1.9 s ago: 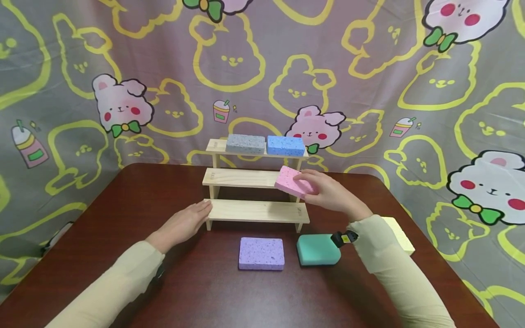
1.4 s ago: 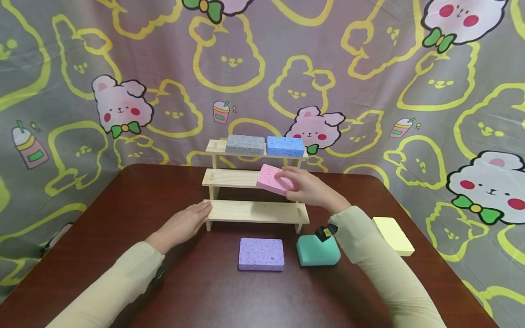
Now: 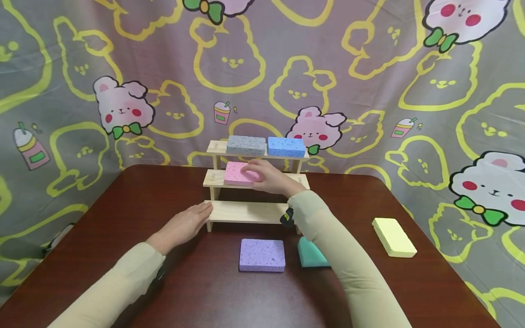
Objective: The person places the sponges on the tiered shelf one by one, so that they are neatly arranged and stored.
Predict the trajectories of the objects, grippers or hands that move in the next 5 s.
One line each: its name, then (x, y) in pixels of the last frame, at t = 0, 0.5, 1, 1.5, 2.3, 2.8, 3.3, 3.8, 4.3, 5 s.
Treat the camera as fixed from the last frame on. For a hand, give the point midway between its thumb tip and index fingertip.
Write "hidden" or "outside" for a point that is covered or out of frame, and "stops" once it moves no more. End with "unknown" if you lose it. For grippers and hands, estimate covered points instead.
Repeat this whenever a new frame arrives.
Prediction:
right hand: (246, 179) (243, 180) (243, 179) (245, 175) (260, 175) (282, 182) (305, 188) (326, 190) (347, 194) (372, 210)

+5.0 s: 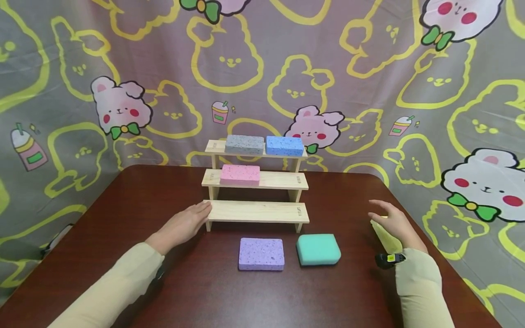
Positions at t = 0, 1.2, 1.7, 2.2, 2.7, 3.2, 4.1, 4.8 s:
yellow sponge: (389, 238) (389, 234) (388, 232) (381, 220) (367, 208) (354, 198) (327, 189) (308, 185)
right hand: (370, 208) (385, 230) (386, 230) (381, 220) (370, 210) (358, 204) (331, 193) (311, 190)

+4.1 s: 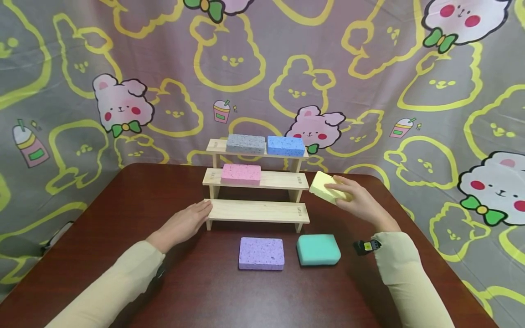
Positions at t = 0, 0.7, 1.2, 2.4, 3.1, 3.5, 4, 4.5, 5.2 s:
yellow sponge: (328, 189) (309, 185) (298, 181) (282, 177) stops
right hand: (331, 194) (312, 190) (300, 186) (282, 181) (281, 180) (281, 180) (284, 175) (293, 178) (308, 193)

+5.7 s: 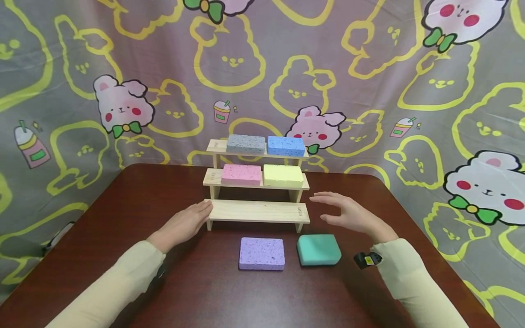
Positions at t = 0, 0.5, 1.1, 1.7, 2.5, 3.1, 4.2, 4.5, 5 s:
teal green sponge: (319, 250) (319, 250) (319, 250) (319, 250) (317, 248) (316, 245) (291, 225) (277, 218) (261, 211)
right hand: (315, 210) (319, 224) (317, 243) (317, 254) (318, 253) (316, 249) (292, 229) (279, 222) (262, 214)

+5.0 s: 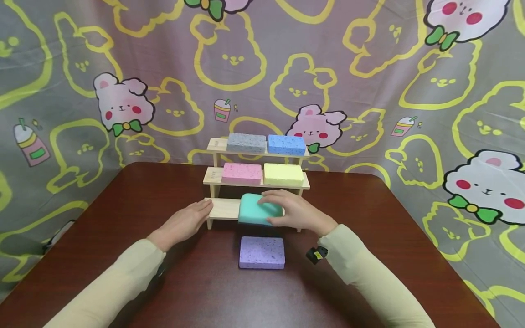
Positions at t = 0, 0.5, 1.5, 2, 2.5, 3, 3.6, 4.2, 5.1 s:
teal green sponge: (261, 210) (252, 206) (241, 204) stops
right hand: (262, 213) (252, 209) (240, 207) (237, 207) (238, 207) (243, 210) (253, 219) (262, 242) (268, 264)

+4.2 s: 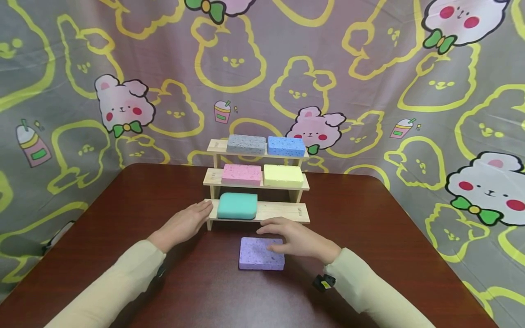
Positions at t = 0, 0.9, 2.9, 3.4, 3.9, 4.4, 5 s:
purple sponge: (262, 253) (262, 253) (280, 232) (283, 213) (281, 209) stops
right hand: (262, 242) (268, 264) (287, 239) (289, 222) (288, 216) stops

